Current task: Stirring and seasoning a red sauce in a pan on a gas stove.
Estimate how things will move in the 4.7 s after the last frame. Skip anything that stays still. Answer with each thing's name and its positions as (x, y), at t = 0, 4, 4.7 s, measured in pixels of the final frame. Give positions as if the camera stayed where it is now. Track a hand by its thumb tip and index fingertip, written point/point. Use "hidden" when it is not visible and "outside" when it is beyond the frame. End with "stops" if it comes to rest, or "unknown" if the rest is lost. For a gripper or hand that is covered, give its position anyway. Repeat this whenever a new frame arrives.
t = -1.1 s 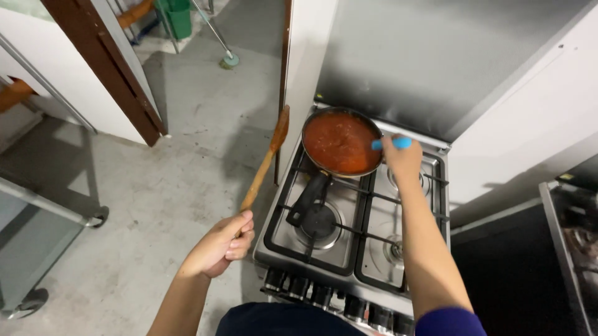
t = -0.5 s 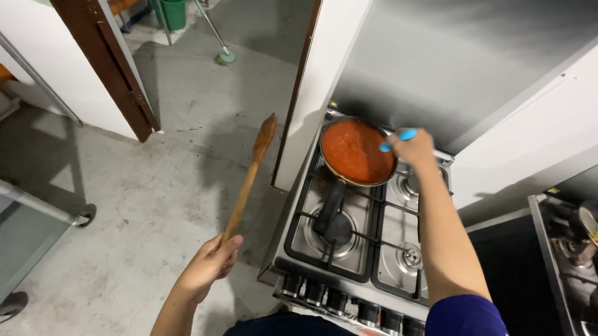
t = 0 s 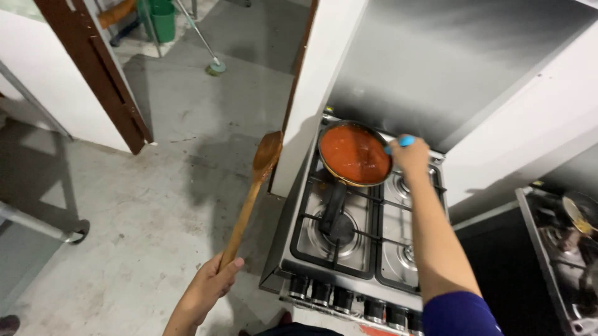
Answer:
whisk with blue handle: (387, 150) (402, 240) (392, 246)
left hand: (240, 259)/(233, 269) outside outside
right hand: (391, 144)/(396, 145) (404, 229)/(414, 226) (397, 243)/(398, 240)

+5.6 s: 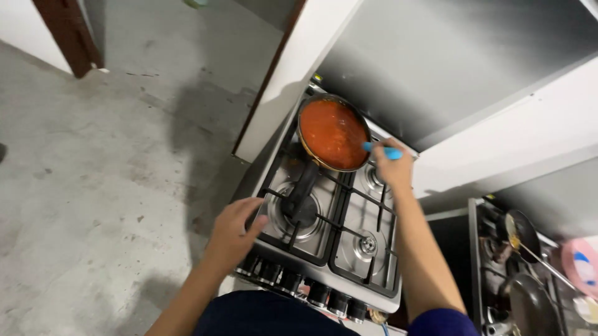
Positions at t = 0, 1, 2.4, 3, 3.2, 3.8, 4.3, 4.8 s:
whisk with blue handle: (366, 147) (369, 148) (353, 146) (334, 176) (349, 166) (344, 158) (378, 145) (373, 128)
left hand: (262, 218)/(257, 200) (288, 228)/(289, 204) (297, 205)/(297, 176) (292, 202)/(296, 177) (290, 204)/(296, 177) (299, 204)/(300, 176) (294, 210)/(301, 180) (297, 214)/(305, 184)
right hand: (375, 149)/(374, 149) (378, 140)/(376, 143) (350, 149)/(355, 149) (333, 182)/(337, 179) (347, 174)/(351, 175) (348, 168)/(351, 163) (388, 147)/(388, 148) (385, 124)/(382, 126)

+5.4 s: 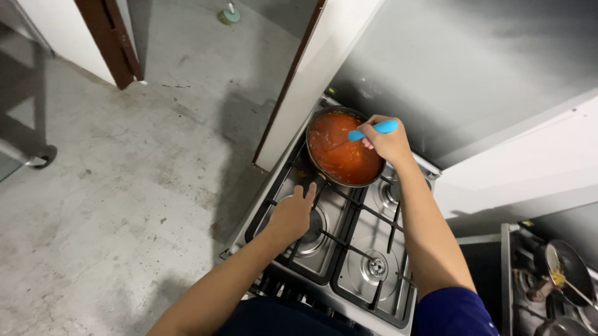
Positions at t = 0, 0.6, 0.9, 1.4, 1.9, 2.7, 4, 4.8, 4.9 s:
whisk with blue handle: (353, 136) (393, 166) (404, 161) (391, 141) (375, 125) (374, 146) (375, 140) (364, 145) (352, 143)
left hand: (301, 214)/(311, 183) (302, 214)/(311, 184) (302, 213)/(311, 184) (300, 213)/(310, 184) (299, 216)/(310, 185) (303, 213)/(312, 183) (305, 206)/(296, 186) (281, 187)/(280, 172) (282, 191)/(281, 175)
right hand: (362, 126)/(362, 133) (402, 154)/(399, 159) (411, 154)/(411, 158) (398, 140)/(398, 138) (382, 114)/(386, 120) (377, 135)/(379, 138) (379, 133)/(385, 133) (360, 143)/(366, 145) (347, 142)/(353, 140)

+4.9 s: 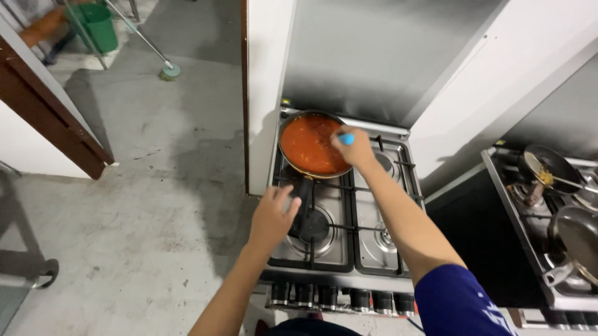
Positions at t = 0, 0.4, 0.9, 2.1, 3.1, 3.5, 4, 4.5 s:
whisk with blue handle: (338, 138) (345, 131) (380, 122) (356, 148) (342, 191) (337, 191) (335, 189) (338, 182)
left hand: (297, 201)/(290, 188) (299, 212)/(290, 199) (304, 210)/(290, 192) (304, 244)/(294, 230) (260, 249)/(258, 234) (302, 239)/(299, 226) (300, 228)/(298, 213) (303, 200)/(308, 189)
right hand: (334, 138)/(338, 135) (348, 132)/(348, 128) (386, 120)/(384, 118) (353, 151)/(358, 148) (331, 224)/(341, 207) (318, 230)/(332, 208) (321, 225)/(335, 206) (317, 218)/(333, 205)

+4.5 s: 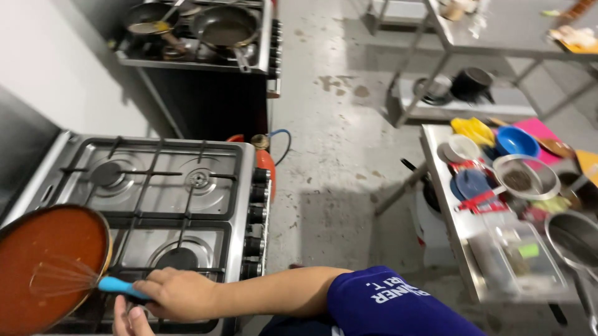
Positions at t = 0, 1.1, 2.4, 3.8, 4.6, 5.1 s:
left hand: (136, 310)/(122, 300) (150, 249)/(140, 231) (359, 197)/(366, 180) (500, 262)/(498, 244) (384, 172)/(383, 158) (330, 147)/(327, 142)
right hand: (152, 312)/(139, 288) (299, 261)/(295, 238) (447, 205)/(443, 205) (535, 263)/(538, 255) (440, 176)/(442, 173) (391, 115)/(387, 111)

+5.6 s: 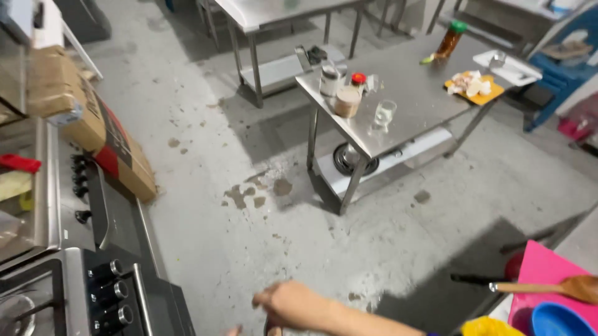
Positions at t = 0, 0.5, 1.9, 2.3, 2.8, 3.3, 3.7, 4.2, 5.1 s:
amber seasoning jar: (448, 44) (448, 44) (448, 44) (448, 44) (442, 8) (419, 39) (410, 88) stops
green jar lid: (458, 26) (458, 26) (458, 26) (458, 26) outside (445, 1) (415, 74) (420, 75) (412, 33)
left hand: (249, 327)/(241, 306) (290, 194)/(298, 173) (439, 58)/(437, 59) (421, 56)/(414, 56) (450, 49)/(438, 54) (446, 48)/(432, 46) (438, 54)/(420, 49) (439, 64)/(418, 58) (445, 60)/(419, 53)
right hand: (272, 310)/(261, 305) (354, 226)/(353, 220) (467, 45)/(464, 45) outside outside (446, 11)/outside (440, 49)/(422, 34) (444, 54)/(426, 47) (428, 34)/(406, 25)

